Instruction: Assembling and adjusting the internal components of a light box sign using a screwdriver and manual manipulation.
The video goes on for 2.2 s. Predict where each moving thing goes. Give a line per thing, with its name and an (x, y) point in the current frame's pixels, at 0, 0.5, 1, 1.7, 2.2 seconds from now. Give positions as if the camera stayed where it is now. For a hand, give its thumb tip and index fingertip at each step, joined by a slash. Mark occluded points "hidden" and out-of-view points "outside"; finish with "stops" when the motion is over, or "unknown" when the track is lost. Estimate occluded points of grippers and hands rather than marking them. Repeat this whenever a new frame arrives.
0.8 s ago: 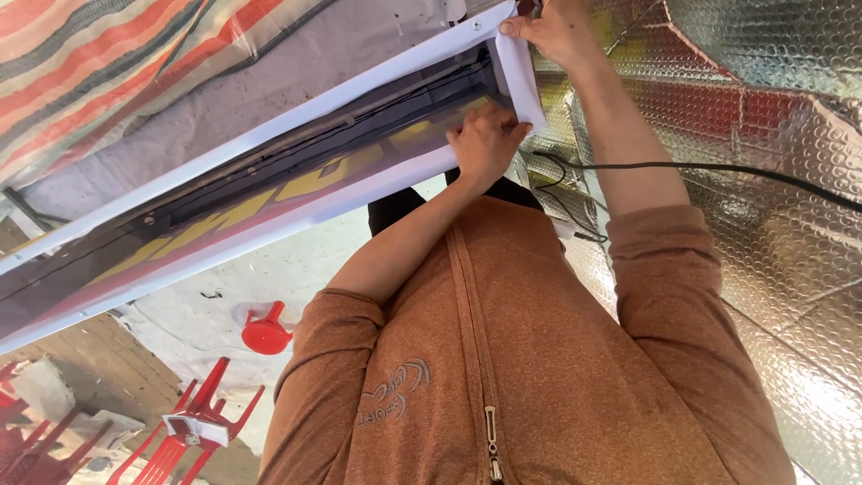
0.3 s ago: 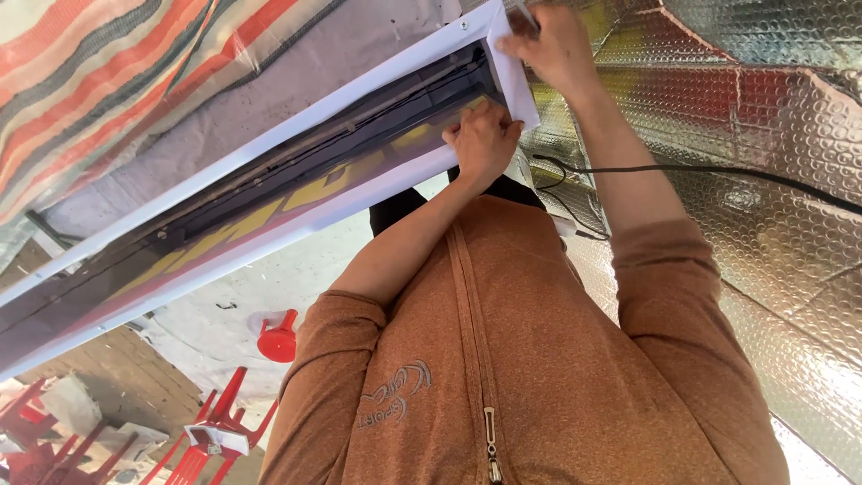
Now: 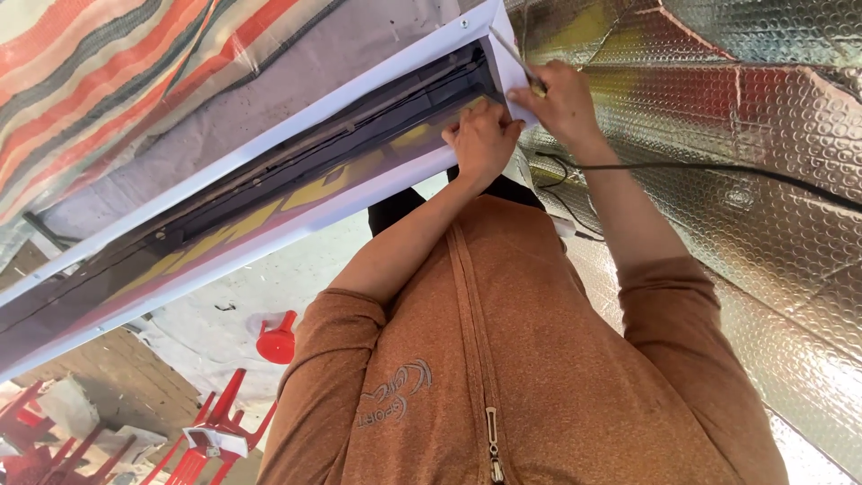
slim metal hand tool: (519, 61) (539, 88) (541, 86) (534, 90) (544, 79)
left hand: (517, 125)/(504, 134) (511, 52)/(497, 43) (490, 28)/(496, 32) (486, 22)/(497, 8) (487, 16)/(501, 7)
right hand: (509, 94)/(519, 72) (515, 123)/(528, 98) (521, 120)/(531, 93) (515, 113)/(524, 81) (526, 105)/(526, 78)

